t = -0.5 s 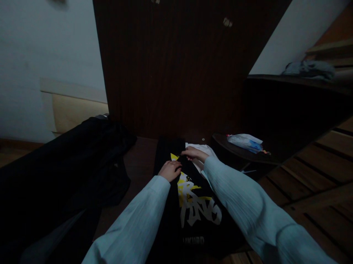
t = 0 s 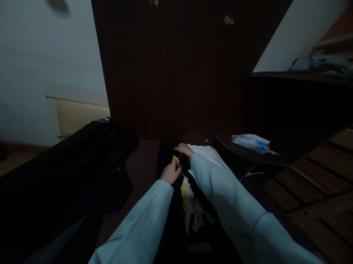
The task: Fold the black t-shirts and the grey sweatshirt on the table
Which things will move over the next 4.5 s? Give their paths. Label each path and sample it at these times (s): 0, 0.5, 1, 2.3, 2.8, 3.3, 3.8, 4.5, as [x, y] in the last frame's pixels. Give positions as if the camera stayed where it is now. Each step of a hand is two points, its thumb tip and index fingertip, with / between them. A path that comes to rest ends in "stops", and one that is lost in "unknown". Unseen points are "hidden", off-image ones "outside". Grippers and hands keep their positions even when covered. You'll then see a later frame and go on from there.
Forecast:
left hand: [179, 167]/[181, 165] [182, 168]/[185, 162] [181, 168]/[184, 165] [184, 166]/[182, 161] [185, 172]/[187, 161] [183, 170]/[185, 159] stops
right hand: [174, 150]/[176, 153] [171, 149]/[173, 154] [224, 216]/[223, 209] outside outside outside outside outside

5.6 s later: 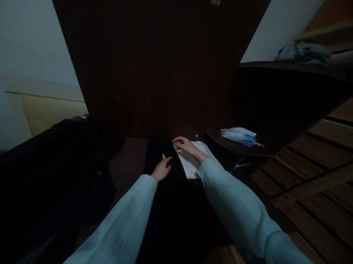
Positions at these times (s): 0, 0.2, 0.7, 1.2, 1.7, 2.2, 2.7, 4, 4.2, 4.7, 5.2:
black t-shirt with yellow and white print: [172, 197] [171, 192] stops
left hand: [170, 167]/[173, 158] [169, 168]/[172, 158] [168, 168]/[170, 157] [166, 165]/[168, 155] [165, 167]/[171, 162] [165, 167]/[170, 163] [166, 165]/[169, 162] [169, 166]/[166, 158] stops
right hand: [174, 145]/[173, 143] [169, 140]/[164, 138] [166, 145]/[164, 144] [169, 142]/[167, 141] [164, 143]/[161, 141] [164, 143]/[163, 143] [162, 145]/[158, 142] [160, 148]/[156, 146] [163, 146]/[160, 142] [165, 141]/[162, 142] [162, 142]/[160, 143]

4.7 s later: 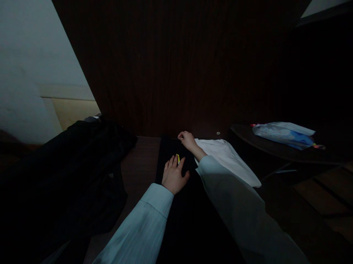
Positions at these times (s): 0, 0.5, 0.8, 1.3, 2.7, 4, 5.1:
black t-shirt with yellow and white print: [188, 199] [187, 198] [186, 197] [186, 198] [186, 199] [186, 205] [186, 215]
right hand: [179, 139]/[177, 140] [176, 141]/[174, 141] [175, 139]/[175, 143] [173, 145]/[173, 143] [164, 148]/[159, 143] [188, 228]/[197, 232] outside

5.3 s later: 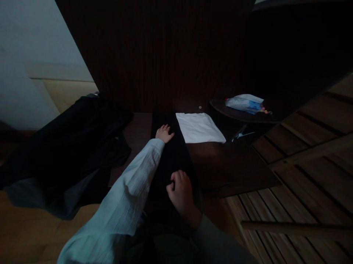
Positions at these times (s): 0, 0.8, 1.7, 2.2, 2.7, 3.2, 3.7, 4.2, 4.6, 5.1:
left hand: [173, 134]/[170, 127] [172, 134]/[170, 128] [175, 160]/[166, 147] [169, 163]/[169, 154] [177, 172]/[176, 157] [173, 174]/[168, 162] [172, 190]/[164, 175] [174, 193]/[174, 179] [176, 193]/[175, 182] unknown
right hand: [176, 186]/[171, 183] [166, 211]/[161, 218] [193, 204]/[188, 205] [193, 204]/[188, 204] [180, 200]/[176, 199] [192, 200]/[190, 193] [195, 198]/[194, 191] [200, 194]/[199, 188] [199, 185]/[198, 184] [199, 184]/[197, 184]

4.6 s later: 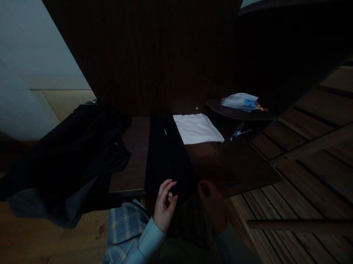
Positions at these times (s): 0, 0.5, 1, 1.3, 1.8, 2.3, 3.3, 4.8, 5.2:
right hand: [199, 185]/[198, 184] [199, 185]/[198, 185] [199, 185]/[198, 185] [199, 185]/[199, 185] [199, 194]/[200, 190] [201, 187]/[200, 185] [199, 186]/[197, 187] [192, 169]/[192, 171] [172, 141]/[168, 145]

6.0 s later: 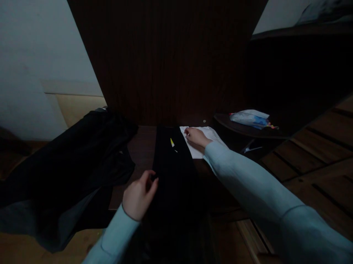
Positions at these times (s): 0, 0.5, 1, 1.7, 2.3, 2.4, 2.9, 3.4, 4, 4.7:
black t-shirt with yellow and white print: [174, 175] [171, 173] [174, 167] [171, 171] stops
left hand: [157, 179]/[155, 175] [161, 134]/[158, 132] [159, 112]/[160, 109] [156, 137]/[159, 132] [173, 220]/[174, 209] [173, 219]/[178, 206] [182, 213]/[184, 205] [180, 213]/[184, 208] [181, 210]/[182, 215] [175, 202]/[178, 196]
right hand: [188, 137]/[184, 135] [177, 133]/[179, 133] [180, 115]/[180, 111] [183, 132]/[183, 129] [170, 169]/[175, 170] [170, 165]/[175, 167] [172, 156]/[174, 159] [171, 144]/[174, 149] [172, 142]/[173, 146] [172, 142]/[173, 144]

